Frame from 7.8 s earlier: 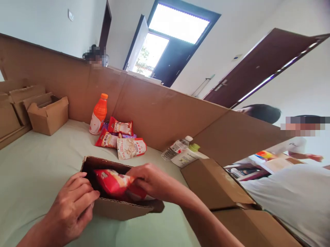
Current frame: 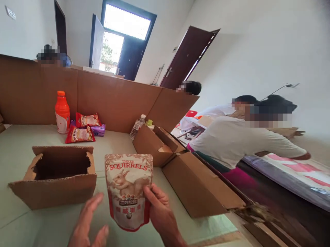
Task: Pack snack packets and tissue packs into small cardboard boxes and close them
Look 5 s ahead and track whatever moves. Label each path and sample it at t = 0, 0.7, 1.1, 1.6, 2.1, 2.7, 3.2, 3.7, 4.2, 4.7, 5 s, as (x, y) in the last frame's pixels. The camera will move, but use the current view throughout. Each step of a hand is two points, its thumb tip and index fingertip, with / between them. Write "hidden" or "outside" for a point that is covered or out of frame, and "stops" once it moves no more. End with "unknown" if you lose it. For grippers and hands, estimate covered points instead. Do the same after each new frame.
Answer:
small cardboard box: (58, 178) (58, 178) (58, 178) (58, 178) (58, 178) (58, 178) (58, 178) (65, 182) (65, 182) (70, 179) (70, 178)
white Three Squirrels snack pouch: (129, 190) (130, 216) (129, 214) (129, 218) (126, 223) (122, 229) (115, 224) (70, 144) (65, 183) (66, 185) (67, 182)
right hand: (144, 187)/(138, 187) (142, 209)/(135, 210) (142, 208)/(135, 210) (139, 233)/(140, 203) (140, 223)/(134, 215) (133, 228)/(133, 212) (131, 217)/(132, 216) (85, 140)/(89, 142) (70, 173)/(72, 178) (73, 175)/(72, 170) (88, 175)/(91, 179)

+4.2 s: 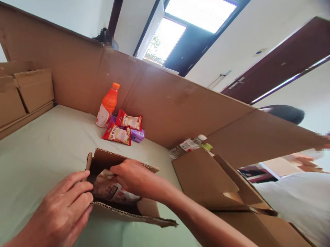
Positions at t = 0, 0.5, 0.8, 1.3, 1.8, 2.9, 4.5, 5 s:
small cardboard box: (124, 196) (127, 191) (131, 193) (132, 196) (134, 194) (128, 187) hidden hidden
small cardboard box: (9, 99) (9, 99) (9, 99) (9, 99) (9, 99) (9, 99) (9, 99) outside
white Three Squirrels snack pouch: (114, 190) (113, 191) (118, 191) (122, 194) (122, 194) hidden hidden hidden
left hand: (85, 199)/(95, 204) (89, 198)/(95, 199) (93, 199)/(97, 201) (94, 200)/(96, 203) (96, 191)/(96, 172) (97, 181)/(111, 172) (122, 187)/(128, 169) outside
right hand: (117, 177)/(117, 183) (120, 182)/(116, 172) (141, 191)/(142, 196) (145, 200)/(155, 206) (159, 230)/(157, 194) (138, 220)/(128, 184) unknown

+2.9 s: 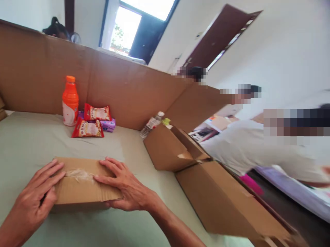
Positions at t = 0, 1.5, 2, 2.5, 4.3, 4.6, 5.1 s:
small cardboard box: (82, 184) hidden hidden (186, 184) stops
small cardboard box: outside outside outside (34, 167) hidden (66, 181) (67, 176)
red snack packet: (88, 129) (88, 129) (88, 129) (88, 129) (76, 141) (64, 171) (59, 174)
left hand: (55, 188)/(68, 174) (95, 183)/(99, 164) outside (26, 174)/(36, 171) unknown

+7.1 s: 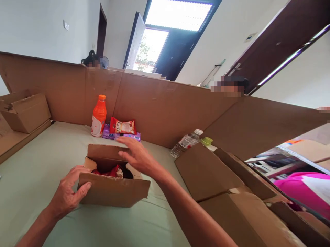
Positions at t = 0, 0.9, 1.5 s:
small cardboard box: (112, 181) (109, 177) (171, 182)
left hand: (87, 182)/(90, 173) (87, 172)/(95, 167) (147, 152)/(148, 146)
right hand: (119, 152)/(113, 143) (123, 194)/(117, 166) (179, 201)/(178, 185)

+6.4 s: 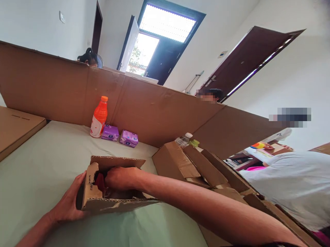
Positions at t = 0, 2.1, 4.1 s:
small cardboard box: (113, 189) (142, 204) (210, 224)
left hand: (92, 208)/(88, 172) (125, 187)/(132, 171) (161, 228)/(163, 219)
right hand: (110, 187)/(110, 191) outside/(161, 204) outside

